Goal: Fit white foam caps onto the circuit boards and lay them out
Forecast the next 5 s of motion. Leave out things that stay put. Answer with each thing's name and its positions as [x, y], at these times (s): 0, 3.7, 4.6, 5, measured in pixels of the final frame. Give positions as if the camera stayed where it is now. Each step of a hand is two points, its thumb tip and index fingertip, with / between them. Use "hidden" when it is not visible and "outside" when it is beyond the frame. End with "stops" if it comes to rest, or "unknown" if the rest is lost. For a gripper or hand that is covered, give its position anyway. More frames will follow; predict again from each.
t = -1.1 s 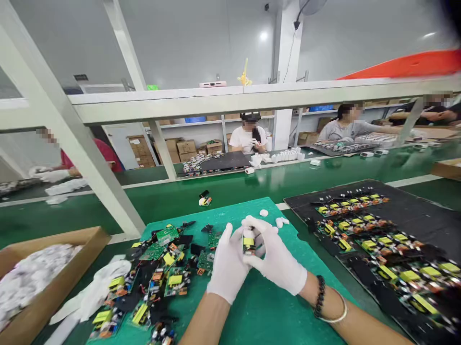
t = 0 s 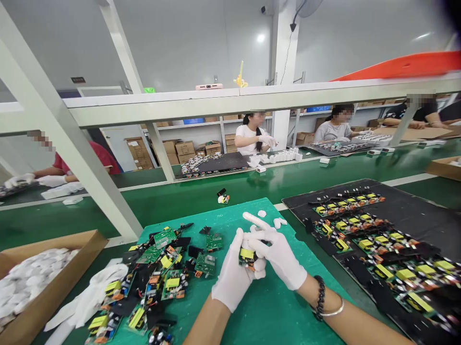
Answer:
green circuit board with yellow transformer: [248, 255] [165, 216] stops
green circuit board with yellow transformer: hidden hidden [229, 227] [233, 257]
left hand: [244, 231]/[259, 244] [311, 337]/[320, 321] [252, 246]/[263, 261] [227, 237]/[236, 232]
right hand: [250, 241]/[244, 238] [230, 201]/[227, 197] [234, 239]/[232, 223] [255, 229]/[247, 225]

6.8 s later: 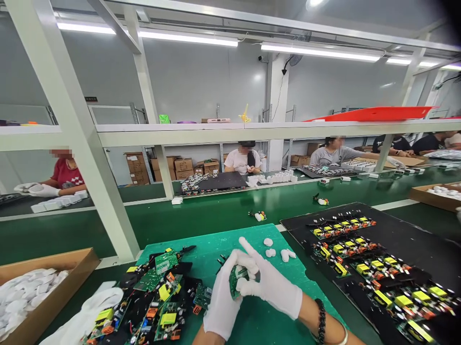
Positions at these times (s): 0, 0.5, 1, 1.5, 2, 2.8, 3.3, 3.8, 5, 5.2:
green circuit board with yellow transformer: [240, 279] [244, 280] [245, 281] [246, 282] [241, 287] [238, 287] [235, 284] [236, 288] [236, 284] [235, 284]
white foam cap: [243, 277] [246, 282] [244, 282] [243, 282] [242, 283] [239, 282] [236, 279] [237, 284] stops
left hand: [235, 284]/[233, 259] [245, 256]/[255, 264] [246, 269]/[250, 268] [255, 259]/[254, 276] [245, 295]/[235, 264] [246, 289]/[235, 261] [240, 289]/[230, 265] [239, 270]/[240, 264] [234, 258]/[242, 279] [232, 257]/[239, 277]
right hand: [240, 290]/[241, 242] [246, 301]/[231, 275] [244, 294]/[239, 290] [244, 286]/[240, 280] [243, 268]/[234, 267] [240, 280]/[232, 263] [245, 274]/[232, 256] [234, 290]/[235, 257] [240, 299]/[239, 256] [240, 294]/[236, 255]

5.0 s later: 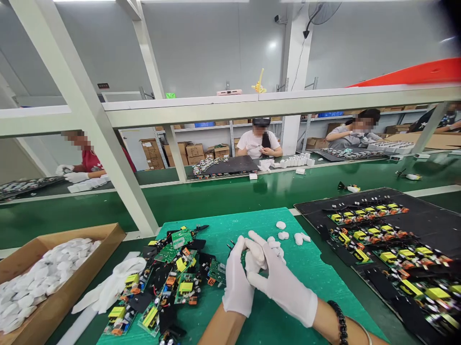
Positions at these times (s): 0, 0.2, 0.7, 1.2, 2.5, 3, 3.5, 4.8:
green circuit board with yellow transformer: [248, 263] [247, 263] [249, 265] [255, 268] [251, 267] [258, 267] [254, 265] [256, 264]
left hand: [246, 238]/[254, 259] [244, 237]/[251, 256] [250, 245]/[253, 259] [250, 240]/[259, 258] [256, 257]/[249, 243] [257, 242]/[265, 263] [258, 241]/[261, 257] [263, 249]/[263, 249]
right hand: [252, 276]/[251, 236] [252, 272]/[248, 235] [251, 266]/[247, 235] [253, 259]/[251, 237] [256, 269]/[249, 239] [261, 272]/[249, 247] [258, 265]/[248, 249] [261, 259]/[249, 245]

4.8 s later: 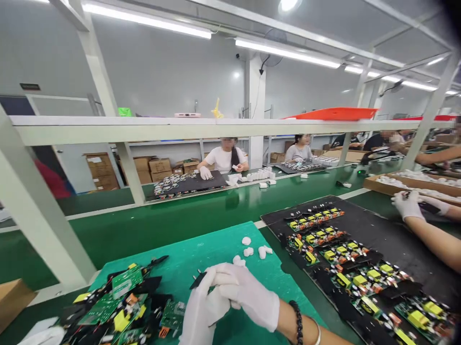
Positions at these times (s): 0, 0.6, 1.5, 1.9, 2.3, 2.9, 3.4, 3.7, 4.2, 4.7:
left hand: [222, 277]/[224, 277] [222, 272]/[224, 275] [218, 290]/[218, 276] [223, 306]/[212, 269] [220, 269]/[223, 282] [221, 289]/[215, 274] [220, 294]/[215, 275] [221, 285]/[217, 269] [214, 266]/[225, 292] [201, 265]/[216, 275]
right hand: [218, 291]/[207, 276] [219, 289]/[207, 281] [217, 324]/[200, 286] [215, 311]/[202, 281] [217, 308]/[204, 271] [219, 312]/[206, 276] [217, 319]/[205, 280] [220, 311]/[205, 275] [221, 306]/[199, 272] [213, 310]/[195, 282]

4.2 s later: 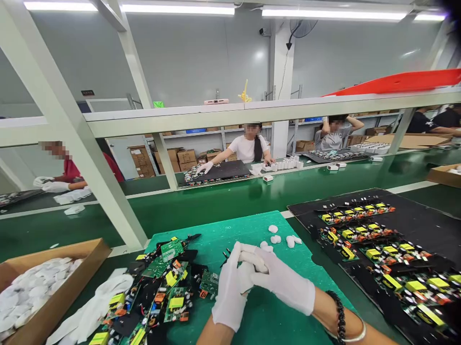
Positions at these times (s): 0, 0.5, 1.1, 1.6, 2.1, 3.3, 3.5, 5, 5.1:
left hand: [248, 245]/[259, 269] [235, 243]/[248, 253] [238, 250]/[244, 251] [236, 248]/[243, 249] [234, 244]/[242, 248] [235, 242]/[249, 248] [240, 244]/[258, 257] [238, 241]/[245, 245] [237, 241]/[244, 248]
right hand: [256, 280]/[234, 249] [249, 282]/[231, 257] [249, 264]/[238, 243] [250, 271]/[237, 248] [251, 274]/[238, 244] [249, 268]/[240, 242] [257, 266]/[241, 251] [250, 265]/[239, 244] [250, 267]/[237, 250]

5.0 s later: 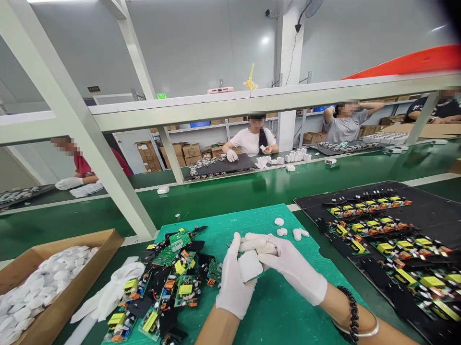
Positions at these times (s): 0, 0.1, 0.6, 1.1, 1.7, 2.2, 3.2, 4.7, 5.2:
left hand: [243, 232]/[251, 237] [243, 232]/[250, 239] [244, 232]/[256, 240] [240, 234]/[248, 242] [238, 235]/[245, 250] [236, 236]/[244, 250] [250, 266]/[235, 235] [255, 244]/[256, 244] [255, 249]/[252, 239]
right hand: [256, 256]/[244, 235] [257, 258]/[243, 241] [260, 253]/[247, 241] [258, 261]/[242, 246] [261, 263]/[243, 238] [259, 265]/[245, 236] [258, 264]/[242, 234] [256, 261]/[245, 255] [251, 287]/[240, 256]

